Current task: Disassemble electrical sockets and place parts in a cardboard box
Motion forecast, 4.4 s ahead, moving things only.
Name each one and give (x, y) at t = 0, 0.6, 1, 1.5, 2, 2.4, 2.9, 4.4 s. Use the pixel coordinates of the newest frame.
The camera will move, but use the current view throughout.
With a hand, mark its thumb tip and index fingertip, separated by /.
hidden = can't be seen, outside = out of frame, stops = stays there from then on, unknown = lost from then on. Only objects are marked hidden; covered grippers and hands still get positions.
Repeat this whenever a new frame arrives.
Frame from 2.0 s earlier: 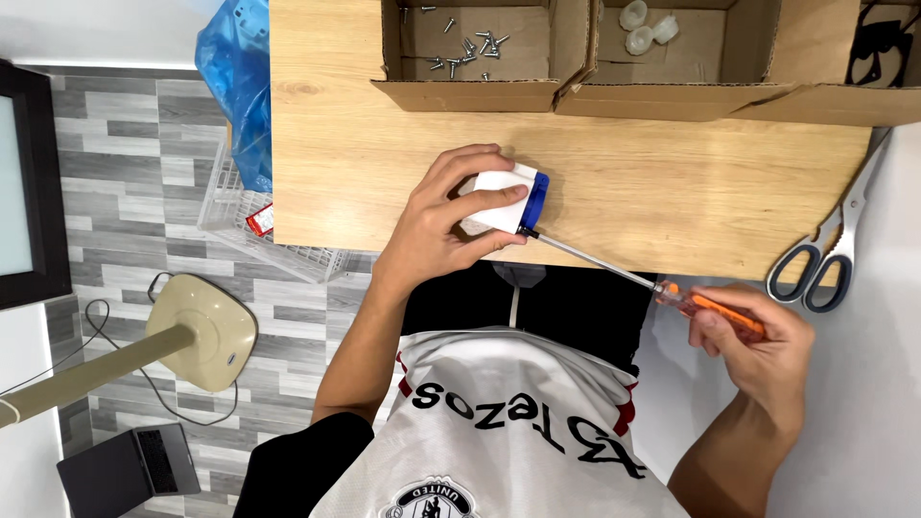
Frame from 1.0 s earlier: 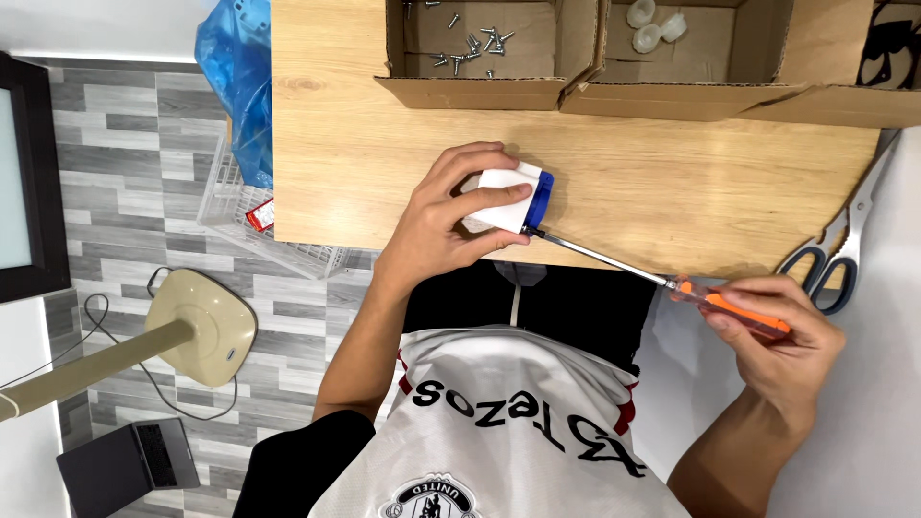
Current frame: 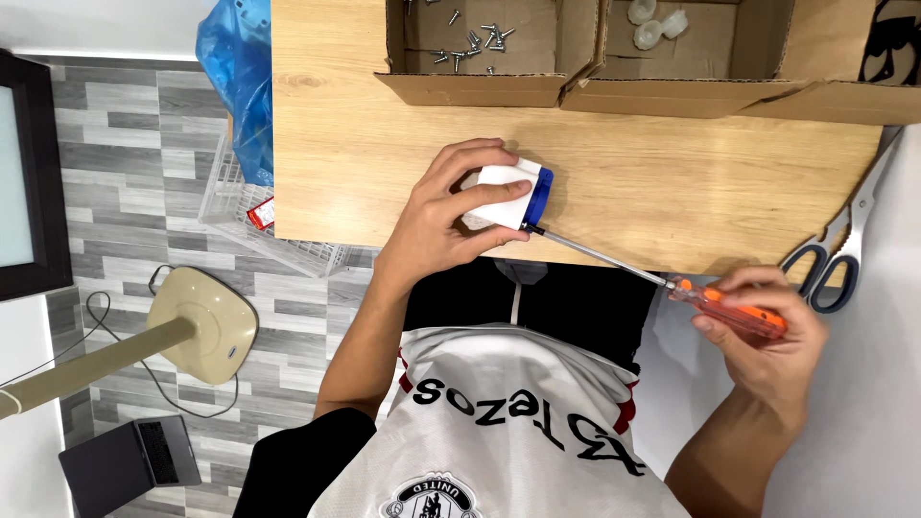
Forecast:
left hand: (528, 233)/(526, 188) (528, 233)/(526, 188) (528, 233)/(526, 187) (528, 233)/(526, 187) (529, 233)/(526, 187) (528, 231)/(526, 188) (529, 231)/(528, 189) (509, 223)/(516, 225)
right hand: (698, 321)/(728, 298) (706, 317)/(720, 296) (730, 297)/(707, 276) (699, 322)/(729, 297) (715, 311)/(729, 288) (723, 306)/(714, 282) (712, 326)/(748, 303) (726, 305)/(736, 285)

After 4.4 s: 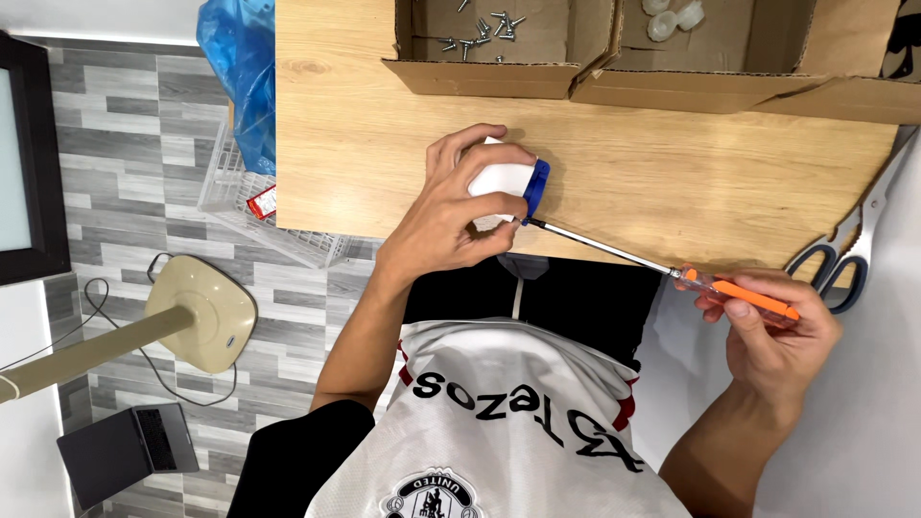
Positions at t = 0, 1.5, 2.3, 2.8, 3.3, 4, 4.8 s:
white and blue electrical socket: (509, 184) (505, 182) (501, 185) (498, 184) (498, 184) (498, 197) (499, 201)
orange-handled screwdriver: (669, 270) (664, 288) (669, 289) (688, 257) (676, 242) (674, 264) (668, 262)
left hand: (516, 216)/(523, 218) (515, 214)/(523, 212) (514, 211)/(516, 216) (501, 155)/(493, 142) (486, 162)/(477, 153) (511, 194)/(513, 165) (508, 178)/(507, 180)
right hand: (733, 304)/(744, 284) (734, 321)/(736, 301) (706, 332)/(730, 316) (736, 303)/(762, 291) (735, 287)/(752, 273) (772, 289)/(783, 275) (772, 281)/(772, 275)

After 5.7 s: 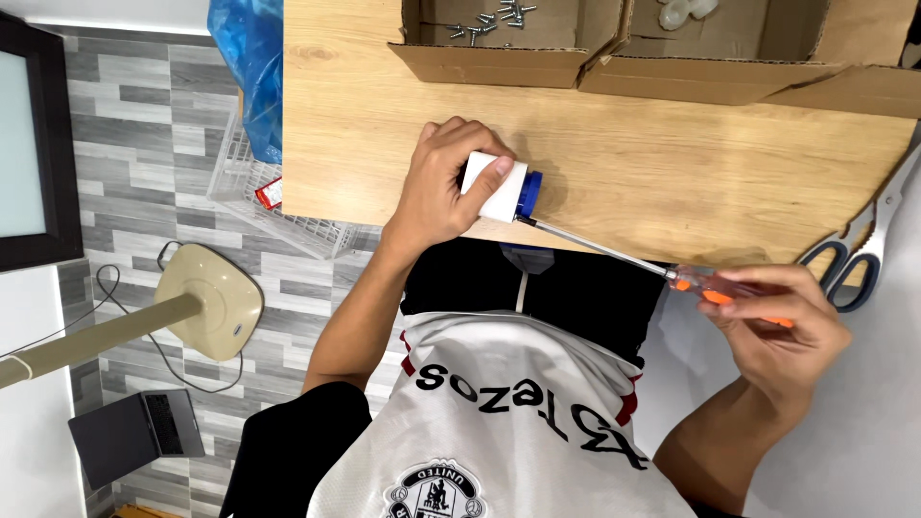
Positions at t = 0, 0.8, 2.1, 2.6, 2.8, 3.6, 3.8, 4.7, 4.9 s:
orange-handled screwdriver: (662, 272) (667, 265) (662, 269) (663, 267) (661, 270) (667, 264) (672, 263) (674, 255) (672, 263)
right hand: (704, 306)/(731, 296) (710, 301)/(739, 274) (727, 289)/(719, 269) (717, 338)/(758, 275) (740, 288)/(719, 275) (734, 288)/(735, 265) (717, 295)/(742, 279) (719, 299)/(767, 254) (752, 284)/(743, 265)

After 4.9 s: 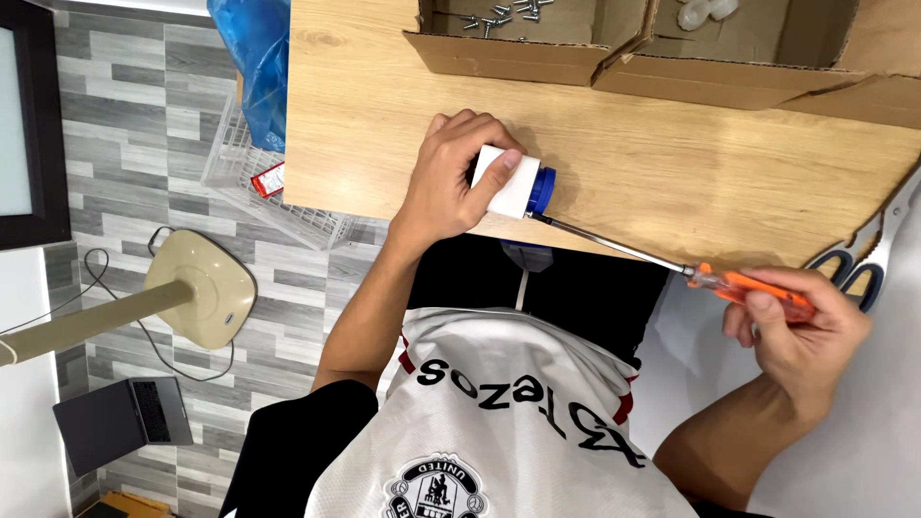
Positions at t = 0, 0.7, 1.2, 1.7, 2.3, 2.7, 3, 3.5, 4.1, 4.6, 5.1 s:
small silver screw: (530, 214) (530, 215) (531, 216) (532, 215) (531, 213) (540, 216) (550, 204) hidden hidden hidden hidden
left hand: (515, 152)/(511, 165) (516, 154)/(512, 164) (515, 155)/(512, 166) (516, 153)/(513, 164) (516, 151)/(512, 162) (516, 152)/(513, 163) (498, 175)/(503, 154) (560, 232)/(562, 221) (533, 73)/(513, 78) (530, 207)/(526, 143) (533, 194)/(537, 153)
right hand: (760, 291)/(750, 272) (775, 301)/(762, 260) (741, 306)/(788, 284) (751, 296)/(760, 280) (754, 288)/(741, 274) (748, 312)/(764, 295) (761, 302)/(768, 289) (753, 306)/(754, 290) (744, 306)/(743, 291) (746, 306)/(749, 290) (755, 309)/(759, 298)

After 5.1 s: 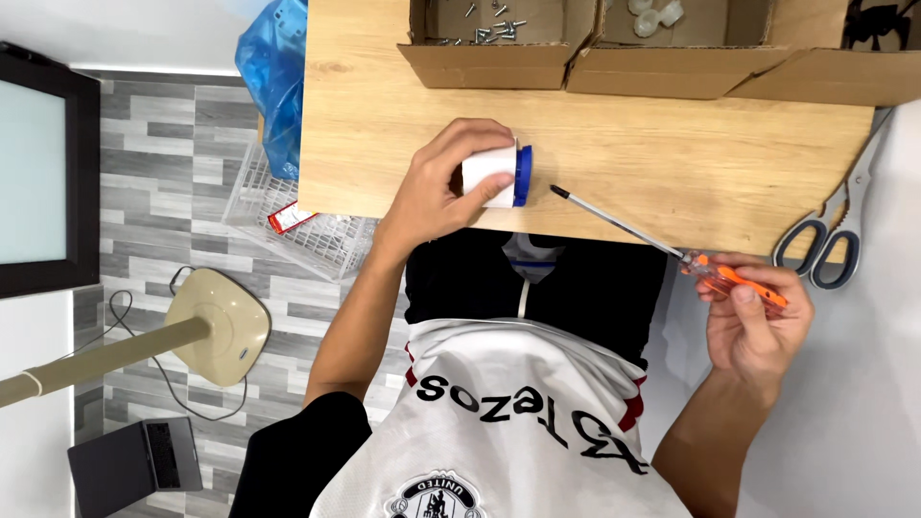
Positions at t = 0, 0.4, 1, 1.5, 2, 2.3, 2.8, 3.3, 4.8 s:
orange-handled screwdriver: (673, 252) (654, 246) (653, 248) (653, 245) (656, 244) (656, 246) (655, 243) (654, 244) (655, 235)
left hand: (514, 178)/(515, 143) (503, 147)/(506, 132) (500, 138)/(504, 134) stops
right hand: (739, 286)/(741, 276) (719, 267)/(721, 261) (722, 265)/(722, 255) (725, 263)/(725, 252) (729, 259)/(728, 245) (735, 248)/(718, 241) (712, 266)/(718, 233) (697, 281)/(726, 241) (711, 270)/(735, 232)

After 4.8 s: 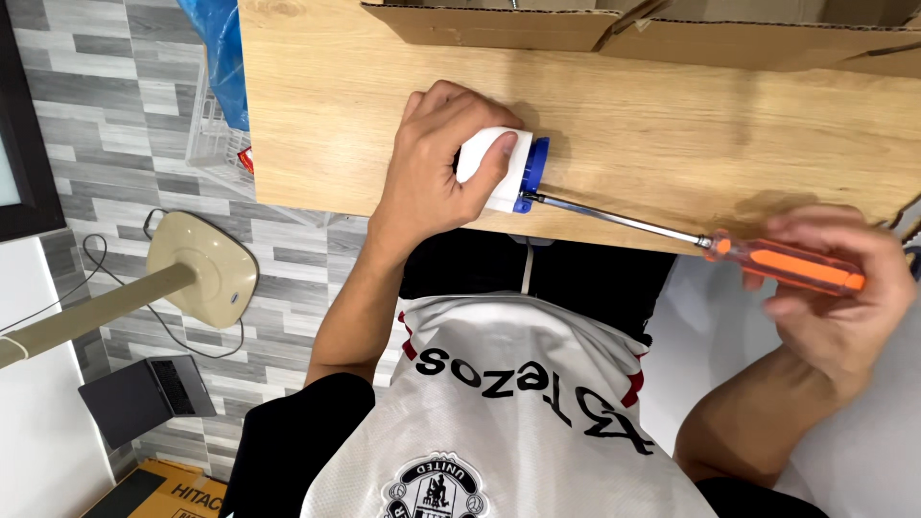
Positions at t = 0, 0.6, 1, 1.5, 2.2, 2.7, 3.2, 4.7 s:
left hand: (511, 136)/(513, 139) (512, 137)/(514, 140) (513, 137)/(515, 140) (512, 137)/(514, 140) (512, 137)/(515, 140) (513, 136)/(516, 139) (534, 176)/(520, 127) (548, 220)/(538, 149)
right hand: (761, 294)/(800, 248) (761, 282)/(812, 267) (826, 263)/(794, 249) (791, 276)/(810, 229) (780, 288)/(812, 238) (747, 283)/(798, 263) (796, 255)/(786, 243) (765, 281)/(816, 262)

